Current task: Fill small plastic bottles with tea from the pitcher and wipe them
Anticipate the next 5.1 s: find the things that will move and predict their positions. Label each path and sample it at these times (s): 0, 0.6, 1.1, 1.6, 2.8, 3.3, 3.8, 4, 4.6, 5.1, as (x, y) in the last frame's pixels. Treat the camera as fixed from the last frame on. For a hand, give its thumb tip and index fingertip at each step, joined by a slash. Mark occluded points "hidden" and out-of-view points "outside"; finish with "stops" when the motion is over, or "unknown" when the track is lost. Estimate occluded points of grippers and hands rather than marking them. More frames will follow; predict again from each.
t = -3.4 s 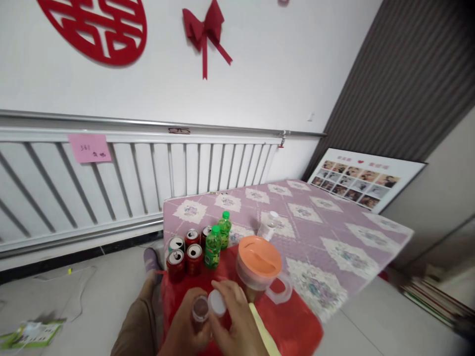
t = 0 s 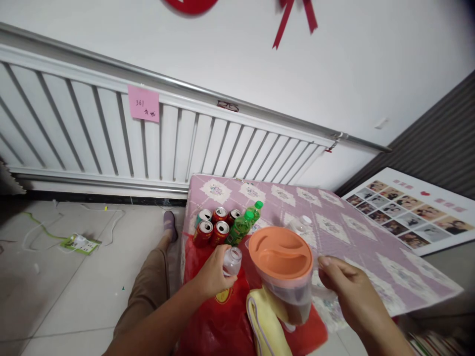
right hand: (314, 257)/(324, 277) (301, 254)/(308, 271) (296, 251)/(308, 269) (298, 249)/(308, 269) (304, 248)/(316, 270) (302, 249)/(316, 271) (303, 249)/(322, 272) (304, 249)/(324, 272) (303, 249)/(322, 272) (302, 248)/(326, 270)

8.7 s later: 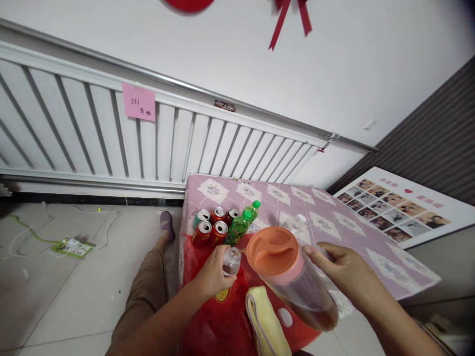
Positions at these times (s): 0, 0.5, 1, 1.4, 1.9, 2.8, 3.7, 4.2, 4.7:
pitcher with orange lid: (290, 278) (291, 278) (291, 278) (291, 279) (291, 279) (291, 279) (290, 280) (287, 279) (278, 279)
right hand: (302, 246)/(326, 268) (301, 246)/(325, 268) (301, 246)/(326, 267) (300, 246)/(324, 267) (299, 246)/(321, 267) (296, 246)/(319, 267) (295, 247)/(316, 268) stops

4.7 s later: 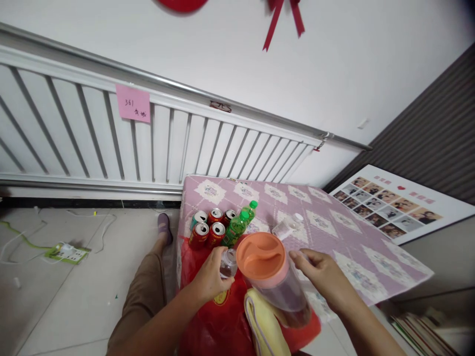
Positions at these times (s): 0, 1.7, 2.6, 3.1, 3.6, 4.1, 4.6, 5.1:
white bottle cap: (284, 318) (284, 318) (283, 315) (264, 281) (235, 257) stops
pitcher with orange lid: (273, 279) (276, 258) stops
right hand: (287, 249)/(307, 269) (301, 294)/(296, 291) (286, 313)/(282, 306) (261, 284)/(258, 268) (236, 263)/(226, 244) (238, 266)/(220, 253) (231, 264)/(227, 255) (225, 261)/(231, 240)

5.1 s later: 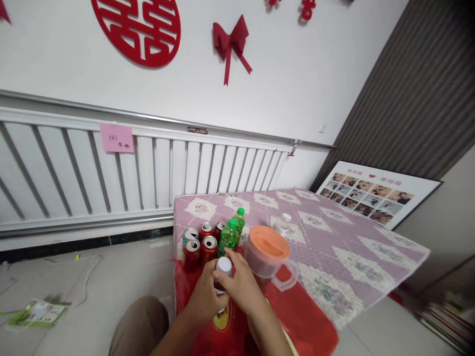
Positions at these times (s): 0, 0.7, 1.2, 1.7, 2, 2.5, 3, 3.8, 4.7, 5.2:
small clear plastic bottle: (222, 283) (221, 283) (220, 284) (219, 283) (220, 284) (220, 285) (220, 288) (218, 288) (227, 297) (224, 308)
white bottle cap: (224, 265) (224, 265) (225, 266) (224, 266) (224, 266) (225, 267) (222, 267) (221, 266) (230, 275) (229, 274)
yellow cloth: (288, 342) (288, 342) (288, 342) (288, 342) (288, 342) (288, 342) (288, 342) (278, 340) (287, 332) (249, 280)
left hand: (224, 291)/(223, 260) (227, 291)/(223, 262) (225, 292)/(223, 262) (226, 292)/(223, 263) (226, 291)/(223, 263) (227, 286)/(223, 262) (226, 289)/(219, 263) (223, 291)/(219, 263) (232, 304)/(228, 267) (237, 301)/(236, 282)
right hand: (217, 271)/(222, 249) (217, 271)/(225, 260) (219, 272)/(223, 260) (220, 271)/(222, 256) (219, 271)/(222, 253) (219, 269)/(222, 258) (253, 299)/(254, 280) (263, 347)/(255, 309) (281, 337)/(270, 300) (235, 292)/(219, 268)

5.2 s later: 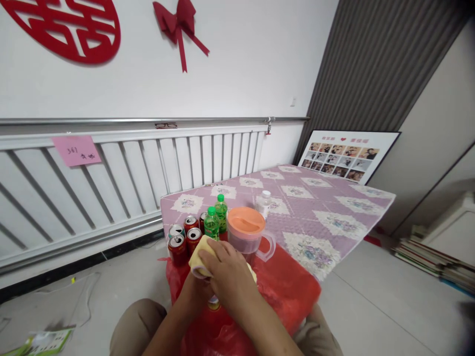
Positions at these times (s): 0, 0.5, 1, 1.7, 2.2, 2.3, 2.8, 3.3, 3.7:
small clear plastic bottle: (211, 289) (211, 278) (209, 274) (208, 276) (211, 279) (210, 280) stops
yellow cloth: (210, 257) (224, 276) (227, 301) (221, 292) (233, 316) (235, 314) (232, 308) (231, 306) (227, 288)
left hand: (222, 280)/(220, 263) (219, 280)/(212, 252) (220, 278)/(208, 253) (215, 283)/(210, 257) (209, 285)/(209, 257) (209, 286)/(209, 257) (204, 288)/(209, 256) (209, 266)/(208, 251) (207, 266)/(208, 250)
right hand: (215, 272)/(198, 255) (229, 266)/(220, 245) (228, 291)/(225, 263) (223, 302)/(213, 275) (235, 301)/(229, 273) (233, 294)/(229, 269) (229, 288)/(224, 267) (229, 290)/(230, 262) (224, 270)/(218, 248)

